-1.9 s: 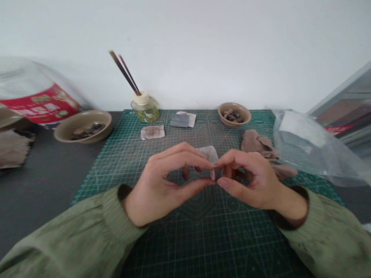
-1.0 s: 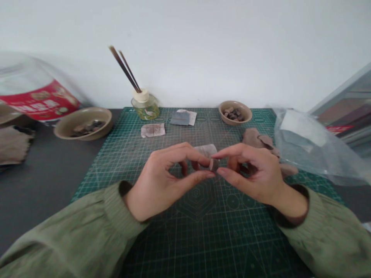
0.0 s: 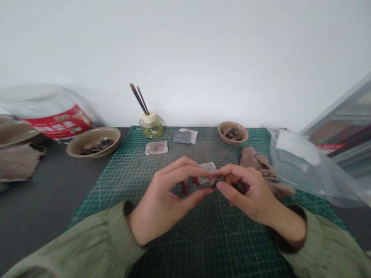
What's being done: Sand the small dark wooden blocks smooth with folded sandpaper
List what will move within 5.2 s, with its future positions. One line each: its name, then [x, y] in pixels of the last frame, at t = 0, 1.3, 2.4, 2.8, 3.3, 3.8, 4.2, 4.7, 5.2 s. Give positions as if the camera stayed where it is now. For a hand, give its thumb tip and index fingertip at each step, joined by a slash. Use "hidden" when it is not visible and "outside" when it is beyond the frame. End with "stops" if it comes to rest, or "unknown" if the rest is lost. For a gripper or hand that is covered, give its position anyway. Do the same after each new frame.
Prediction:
left hand: [211, 189]/[216, 178] [216, 187]/[214, 189] [211, 190]/[215, 179] [211, 189]/[213, 180] [215, 194]/[216, 178] [216, 193]/[214, 182] [215, 189]/[214, 188] [216, 188]/[211, 174] [213, 185]/[207, 176]
right hand: [214, 187]/[210, 181] [214, 190]/[211, 181] [215, 190]/[220, 179] [215, 188]/[221, 181] [218, 187]/[218, 184] [217, 189]/[219, 185] [217, 189]/[210, 180] [216, 187]/[214, 174] [213, 189]/[209, 179]

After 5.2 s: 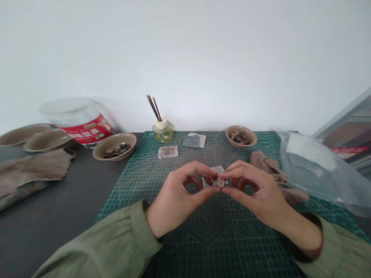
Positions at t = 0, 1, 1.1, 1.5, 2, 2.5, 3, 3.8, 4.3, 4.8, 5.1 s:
small dark wooden block: [221, 183] [223, 183] [223, 183] [224, 183] [224, 184] [223, 183] [224, 186] [225, 187] [227, 192] [224, 189] [223, 187]
left hand: [222, 188]/[216, 179] [222, 189]/[222, 179] [223, 189]/[222, 180] [221, 189]/[223, 178] [221, 189]/[223, 181] [223, 192]/[220, 177] [223, 191]/[219, 181] [219, 190]/[222, 182] [223, 195]/[224, 186] [227, 199]/[225, 186] [224, 193]/[225, 184]
right hand: [222, 191]/[219, 182] [222, 192]/[225, 180] [221, 192]/[225, 181] [223, 191]/[227, 182] [225, 190]/[229, 185] [224, 192]/[227, 182] [224, 193]/[226, 183] [224, 197]/[228, 184] [224, 204]/[227, 190] [222, 201]/[228, 187] [223, 193]/[229, 187]

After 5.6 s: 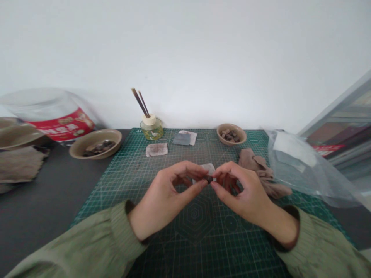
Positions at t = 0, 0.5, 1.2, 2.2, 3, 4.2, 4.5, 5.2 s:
left hand: [209, 183]/[208, 175] [211, 187]/[208, 179] [210, 184]/[208, 176] [211, 181]/[208, 178] [211, 186]/[210, 177] [208, 192]/[213, 182] [209, 190]/[213, 182] [209, 188]/[209, 183]
right hand: [212, 185]/[214, 180] [213, 186]/[215, 184] [211, 188]/[211, 178] [213, 188]/[210, 177] [212, 187]/[214, 179] [210, 189]/[203, 185] [216, 183]/[202, 192] [214, 188]/[209, 177]

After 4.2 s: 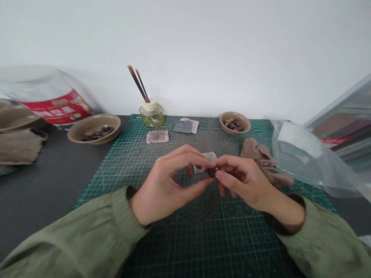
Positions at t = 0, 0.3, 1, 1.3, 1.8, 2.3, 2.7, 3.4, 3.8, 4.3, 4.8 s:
right hand: [212, 176]/[205, 172] [218, 169]/[203, 178] [216, 175]/[212, 164] [214, 175]/[212, 165] [212, 176]/[211, 166] [208, 174]/[206, 171] [211, 170]/[204, 173] [211, 170]/[207, 178] [210, 173]/[207, 177] [208, 175]/[211, 171] [218, 166]/[219, 164]

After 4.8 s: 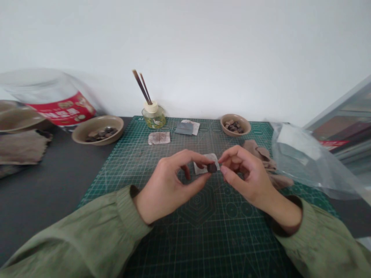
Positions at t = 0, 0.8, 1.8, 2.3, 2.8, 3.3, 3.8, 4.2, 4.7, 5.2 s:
small dark wooden block: [212, 168] [213, 170] [207, 163] [206, 149] [202, 156] [204, 159] [205, 161] [203, 162] [204, 160] [201, 160]
left hand: [207, 175]/[213, 164] [206, 175]/[211, 170] [207, 168]/[210, 162] [203, 156]/[205, 147] [205, 162]/[200, 158] [206, 164]/[206, 154] [204, 166]/[204, 161] [202, 165]/[202, 161] [204, 165]/[206, 159] [201, 166]/[202, 160]
right hand: [219, 167]/[220, 165] [209, 179]/[215, 165] [208, 162]/[206, 154] [212, 155]/[209, 147] [206, 160]/[204, 158] [203, 161]/[206, 151] [207, 154]/[206, 151] [202, 163]/[204, 152] [206, 158]/[205, 150] [201, 124]/[198, 121]

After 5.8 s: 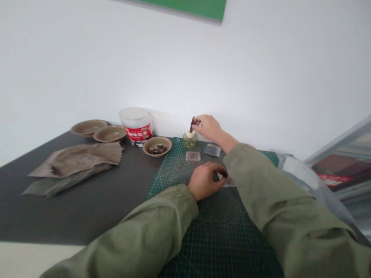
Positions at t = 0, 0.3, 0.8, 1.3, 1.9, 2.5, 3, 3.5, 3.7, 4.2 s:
thin reddish-brown stick with pale tip: [193, 124] [195, 123] [210, 111] [261, 145] [270, 163] [271, 166] stops
right hand: [194, 127]/[192, 127] [194, 122]/[196, 128] [210, 101]/[211, 108] [266, 131]/[265, 141] [259, 158]/[256, 156] [248, 166]/[242, 173] [249, 165]/[242, 171] [247, 166]/[242, 173] stops

